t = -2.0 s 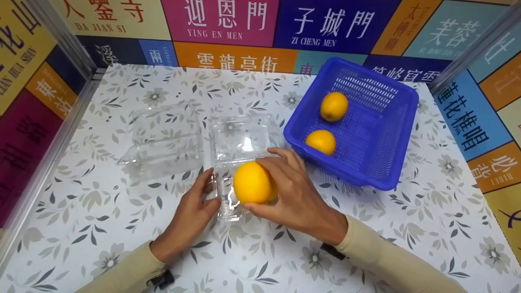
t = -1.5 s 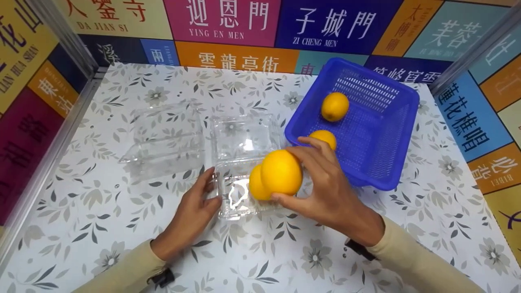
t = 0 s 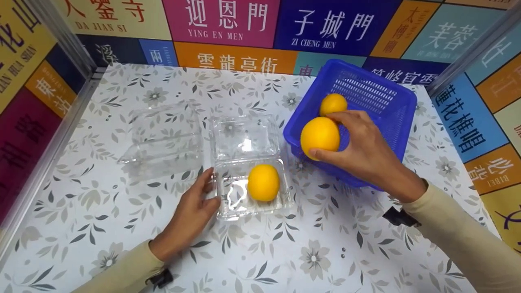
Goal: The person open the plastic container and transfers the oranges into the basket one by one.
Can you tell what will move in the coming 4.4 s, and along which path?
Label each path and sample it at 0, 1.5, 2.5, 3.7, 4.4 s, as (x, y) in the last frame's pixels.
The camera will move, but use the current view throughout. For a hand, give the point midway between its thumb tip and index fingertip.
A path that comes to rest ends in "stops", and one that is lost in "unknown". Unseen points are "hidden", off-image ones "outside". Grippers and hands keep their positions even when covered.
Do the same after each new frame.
orange: (320, 138) (348, 124) (349, 140) (363, 154) (363, 154)
right hand: (322, 132) (347, 115) (349, 138) (343, 119) (308, 123)

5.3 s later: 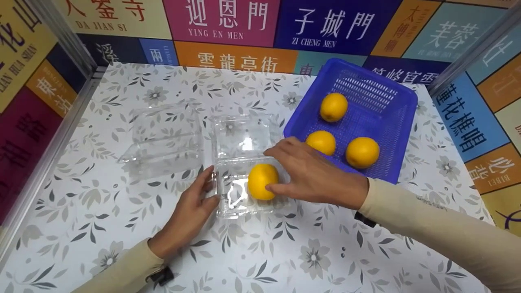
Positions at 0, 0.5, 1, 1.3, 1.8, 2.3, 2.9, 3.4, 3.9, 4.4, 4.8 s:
orange: (264, 181) (263, 181) (263, 181) (262, 183) (261, 186) (261, 185) (262, 181) (267, 176) (274, 160) (283, 147) (292, 132)
right hand: (270, 167) (265, 180) (267, 182) (266, 182) (265, 185) (265, 183) (266, 179) (272, 175) (278, 159) (289, 144) (297, 128)

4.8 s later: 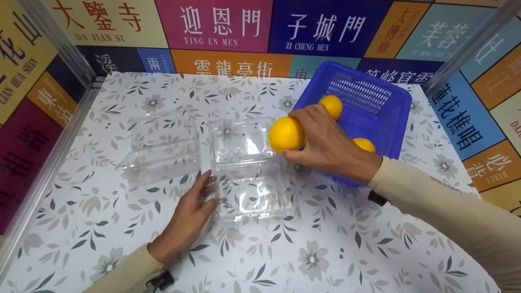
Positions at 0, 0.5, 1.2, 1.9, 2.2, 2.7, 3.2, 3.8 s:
orange: (287, 135) (303, 118) (332, 101) (348, 92) (355, 92) (361, 101) (361, 114) (360, 124)
right hand: (291, 131) (307, 114) (335, 96) (352, 86) (359, 85) (364, 97) (362, 109) (361, 121)

